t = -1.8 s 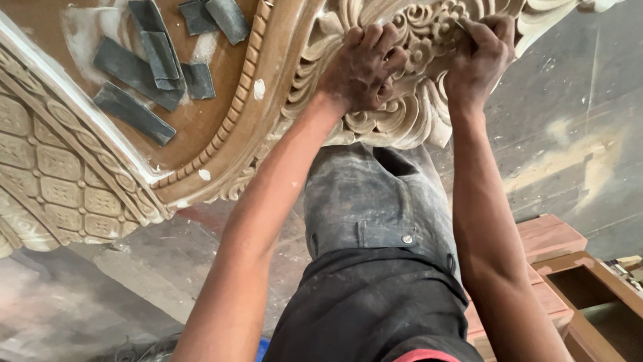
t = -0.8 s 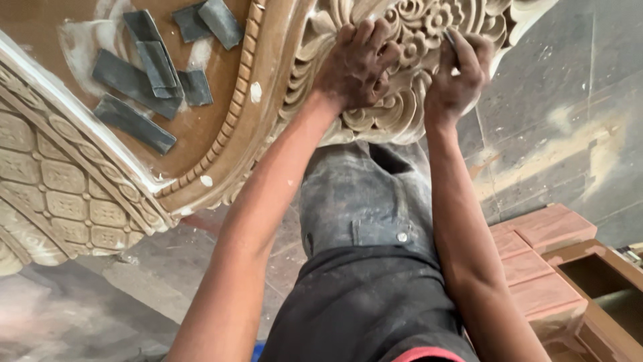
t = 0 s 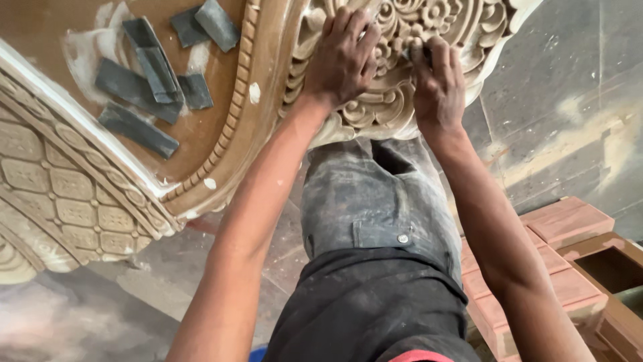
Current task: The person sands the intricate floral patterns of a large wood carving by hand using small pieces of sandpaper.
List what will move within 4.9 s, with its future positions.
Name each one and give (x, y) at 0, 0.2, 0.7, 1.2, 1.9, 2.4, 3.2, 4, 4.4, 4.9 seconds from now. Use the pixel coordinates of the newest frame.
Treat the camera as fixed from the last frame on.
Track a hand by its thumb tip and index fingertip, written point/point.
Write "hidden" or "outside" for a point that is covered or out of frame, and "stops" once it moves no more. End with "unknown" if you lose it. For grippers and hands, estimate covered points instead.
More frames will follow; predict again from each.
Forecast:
small folded dark gray sandpaper: (416, 49) (404, 68) (400, 62) (397, 64) (418, 45) (408, 50) (392, 58) (404, 66) (386, 69) (365, 54)
left hand: (371, 52)/(374, 31) (374, 52)/(376, 32) (375, 48)/(373, 26) (374, 54)/(374, 32) (376, 46)/(374, 16) (373, 43)/(380, 5) (366, 53)/(364, 32) (338, 18)/(340, 11) (343, 24)/(341, 19) (344, 21)/(346, 11)
right hand: (420, 63)/(416, 43) (410, 63)/(403, 49) (404, 73)/(398, 54) (398, 66)/(391, 54) (422, 59)/(414, 40) (431, 37)/(418, 35) (401, 60)/(392, 53) (407, 70)/(402, 56) (396, 76)/(381, 60) (381, 64)/(371, 46)

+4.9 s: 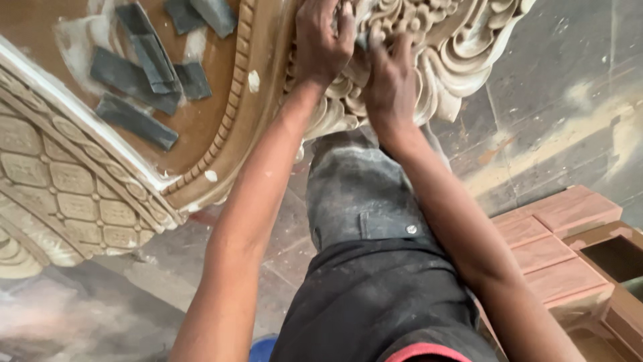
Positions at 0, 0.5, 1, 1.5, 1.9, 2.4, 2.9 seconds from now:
small folded dark gray sandpaper: (366, 41) (365, 44) (391, 56) (332, 39) (312, 49) (322, 41) (320, 46)
left hand: (343, 9)/outside (339, 12)/(341, 4) (345, 22)/(348, 15) (331, 29)/(329, 11) (327, 48)/(315, 44) (324, 37)/(327, 25) (332, 39)/(329, 31)
right hand: (381, 51)/(371, 33) (383, 51)/(362, 33) (385, 66)/(380, 60) (387, 35)/(387, 22) outside outside outside

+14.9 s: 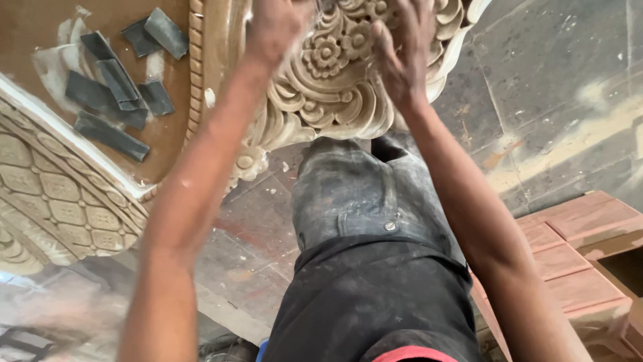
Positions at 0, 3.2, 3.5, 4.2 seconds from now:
small folded dark gray sandpaper: hidden hidden (479, 2) (462, 35)
right hand: (375, 30)/outside outside/(482, 2) outside/(476, 1) (451, 19)/(454, 21)

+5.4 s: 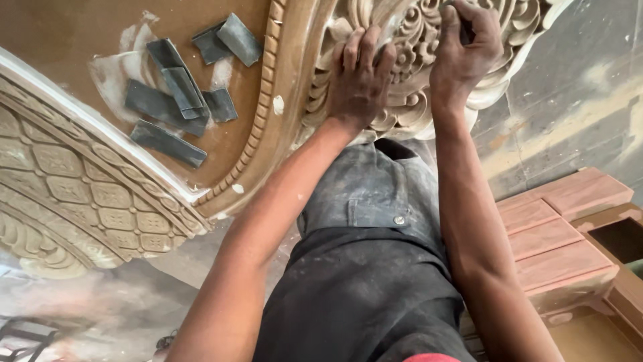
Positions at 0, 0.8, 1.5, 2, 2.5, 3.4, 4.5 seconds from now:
small folded dark gray sandpaper: (462, 27) (434, 26) (416, 34) (413, 30) (406, 50) (414, 27) hidden
right hand: (439, 11)/(439, 17) (426, 20)/(430, 26) (410, 25)/(408, 21) (409, 22)/(410, 19) (398, 45)/(401, 33) (426, 4)/(424, 13) outside/(421, 9)

